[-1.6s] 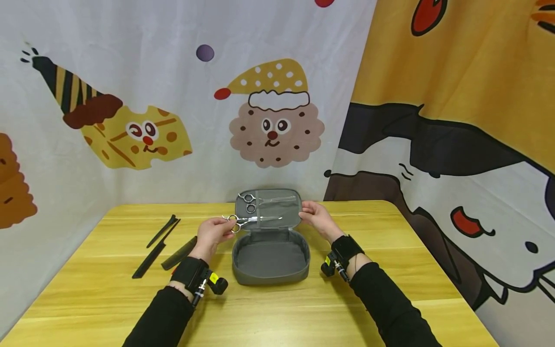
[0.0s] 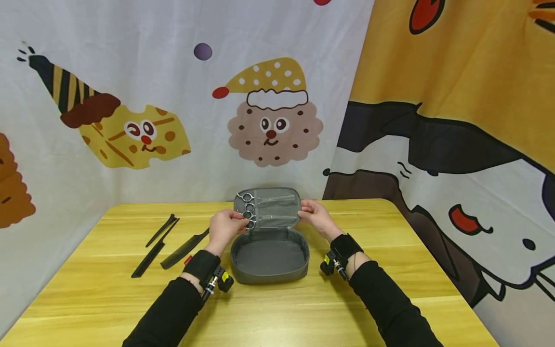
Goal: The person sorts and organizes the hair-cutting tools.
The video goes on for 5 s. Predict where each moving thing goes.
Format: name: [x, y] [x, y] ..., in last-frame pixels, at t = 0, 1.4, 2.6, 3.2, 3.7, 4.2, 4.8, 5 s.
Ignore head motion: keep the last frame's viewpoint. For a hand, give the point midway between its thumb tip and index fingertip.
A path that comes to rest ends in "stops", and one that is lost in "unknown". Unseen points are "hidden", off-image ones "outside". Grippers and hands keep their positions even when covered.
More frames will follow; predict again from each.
left hand: [247, 222] [241, 229] [254, 269] [249, 279] stops
right hand: [299, 208] [299, 209] [298, 210] [297, 210] [298, 215] [299, 218] stops

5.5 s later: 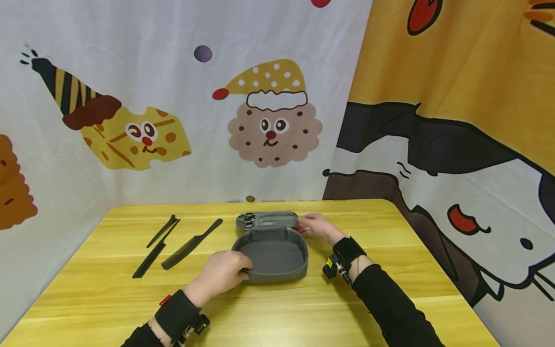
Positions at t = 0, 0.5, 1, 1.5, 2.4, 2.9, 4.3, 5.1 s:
wide black handled comb: [192, 244] [192, 244] [192, 244] [192, 244] [192, 244] [192, 244] [213, 228] [214, 230]
left hand: [250, 277] [254, 274] [252, 255] [223, 235] [208, 231] [209, 232] [210, 233] [209, 238]
right hand: [299, 220] [302, 220] [307, 215] [307, 213] [303, 211] [295, 212] [271, 222] [268, 225]

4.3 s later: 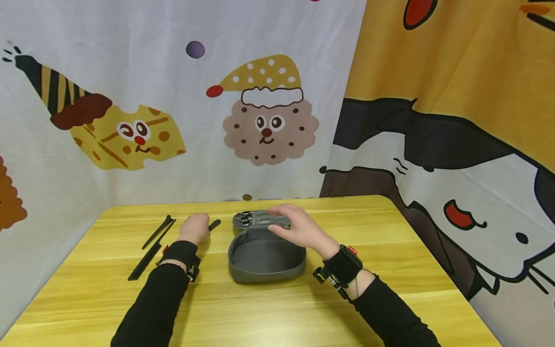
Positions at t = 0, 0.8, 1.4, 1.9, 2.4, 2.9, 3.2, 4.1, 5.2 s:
wide black handled comb: [209, 228] [210, 230] [207, 229] [196, 233] [210, 212] [227, 206] [234, 206] [248, 211] [264, 214]
left hand: [207, 233] [206, 238] [206, 234] [205, 217] [217, 196] [228, 192] [232, 194] [245, 200] [236, 223]
right hand: [268, 221] [265, 224] [260, 227] [259, 226] [255, 223] [253, 223] [252, 223] [253, 224] [269, 227]

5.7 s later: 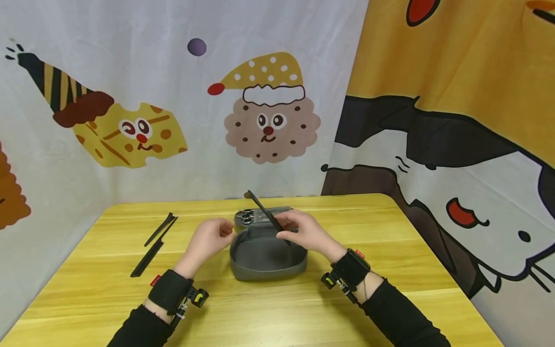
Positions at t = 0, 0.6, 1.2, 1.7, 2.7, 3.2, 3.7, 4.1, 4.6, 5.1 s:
wide black handled comb: [270, 216] [269, 223] [269, 230] [268, 239] [265, 248] [265, 254] [265, 258] stops
left hand: [235, 233] [234, 244] [233, 248] stops
right hand: [276, 228] [280, 235] [282, 241] [281, 247] [280, 254] [280, 257] [280, 259] stops

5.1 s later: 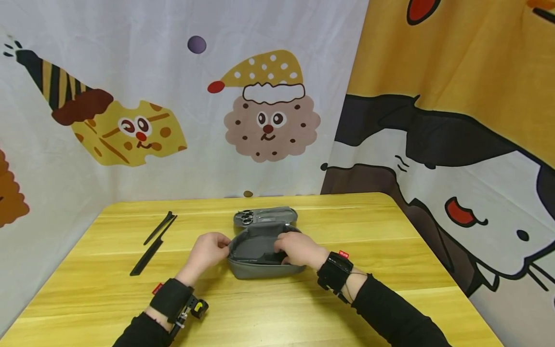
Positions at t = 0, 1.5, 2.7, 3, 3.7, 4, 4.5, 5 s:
left hand: [230, 249] [231, 247] [188, 230] [176, 229] [167, 231] stops
right hand: [280, 261] [279, 258] [285, 230] [285, 227] [284, 226] [280, 225] [266, 227] [263, 230]

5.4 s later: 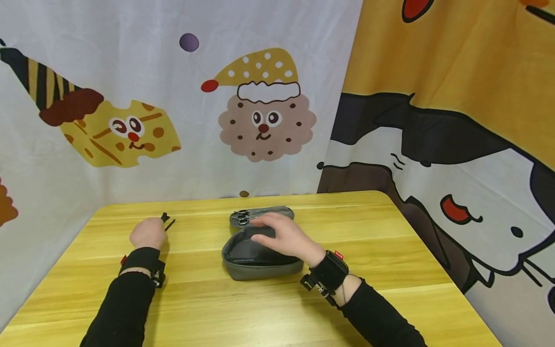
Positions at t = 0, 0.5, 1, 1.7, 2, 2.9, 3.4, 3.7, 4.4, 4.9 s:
thin black rat-tail comb: [166, 228] [168, 230] [171, 229] [171, 237] [181, 218] [216, 202] [230, 202] [235, 203] [246, 202] [258, 207]
left hand: [159, 236] [163, 235] [169, 235] [174, 224] [180, 208] [209, 194] [225, 198] [231, 198] [236, 202] [232, 214]
right hand: [252, 232] [247, 233] [248, 233] [247, 236] [248, 235] [237, 226] [239, 220] [245, 219] [260, 213] [269, 213]

